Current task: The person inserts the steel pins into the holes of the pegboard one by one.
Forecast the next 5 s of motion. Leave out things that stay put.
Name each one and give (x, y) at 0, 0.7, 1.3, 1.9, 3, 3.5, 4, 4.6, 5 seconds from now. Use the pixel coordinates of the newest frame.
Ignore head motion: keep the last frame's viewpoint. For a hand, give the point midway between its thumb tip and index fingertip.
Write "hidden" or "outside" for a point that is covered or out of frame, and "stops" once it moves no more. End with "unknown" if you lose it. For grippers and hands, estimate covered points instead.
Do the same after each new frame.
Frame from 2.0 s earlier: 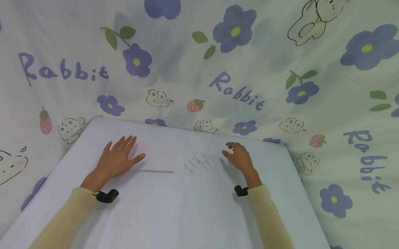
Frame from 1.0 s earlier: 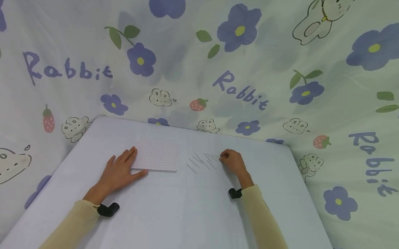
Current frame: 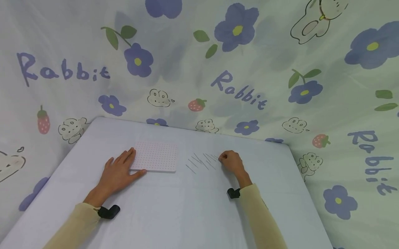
thin steel pin: (219, 159) (219, 158) (217, 153) (206, 145) (171, 144) (154, 149) (150, 154) stops
right hand: (213, 160) (214, 160) (213, 156) (199, 147) (164, 143) (146, 148) (141, 152) stops

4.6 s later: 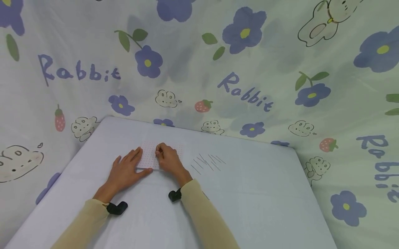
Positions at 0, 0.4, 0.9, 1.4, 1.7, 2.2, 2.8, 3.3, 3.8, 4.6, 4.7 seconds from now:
right hand: (149, 153) (148, 154) (149, 155) (149, 155) (155, 152) (190, 142) (211, 146) (216, 152) (216, 157) stops

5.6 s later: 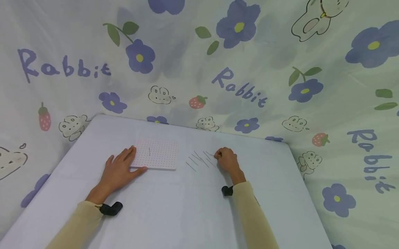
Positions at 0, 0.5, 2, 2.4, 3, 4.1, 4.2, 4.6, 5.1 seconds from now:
thin steel pin: (214, 156) (213, 156) (193, 139) (179, 141) (164, 146) (154, 151) stops
right hand: (209, 157) (209, 158) (186, 140) (171, 140) (157, 144) (146, 150) stops

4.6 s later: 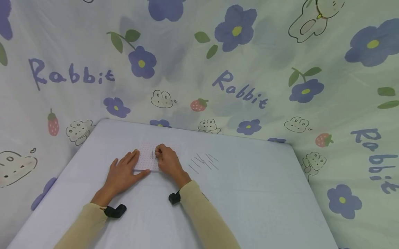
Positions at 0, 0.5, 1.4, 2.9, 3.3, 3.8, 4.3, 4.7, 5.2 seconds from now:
right hand: (148, 154) (148, 155) (148, 156) (196, 143) (211, 145) (214, 149) (211, 152) (208, 156) (207, 157)

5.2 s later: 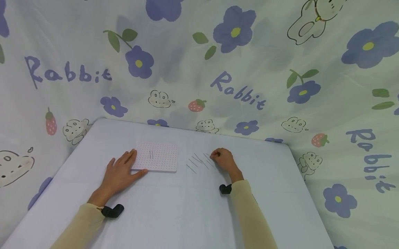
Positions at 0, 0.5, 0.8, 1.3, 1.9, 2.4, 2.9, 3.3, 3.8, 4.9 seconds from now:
thin steel pin: (211, 157) (210, 157) (210, 157) (210, 156) (211, 156) (211, 156) (209, 152) (207, 147) (201, 145) (173, 148)
right hand: (205, 157) (206, 158) (206, 158) (206, 158) (206, 158) (207, 157) (205, 152) (202, 148) (195, 144) (167, 148)

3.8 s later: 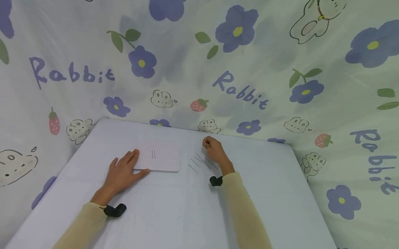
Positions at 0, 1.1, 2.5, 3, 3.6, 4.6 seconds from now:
thin steel pin: (203, 145) (175, 148) (159, 154) stops
right hand: (197, 144) (169, 148) (152, 153) (152, 155) (151, 156) (169, 152)

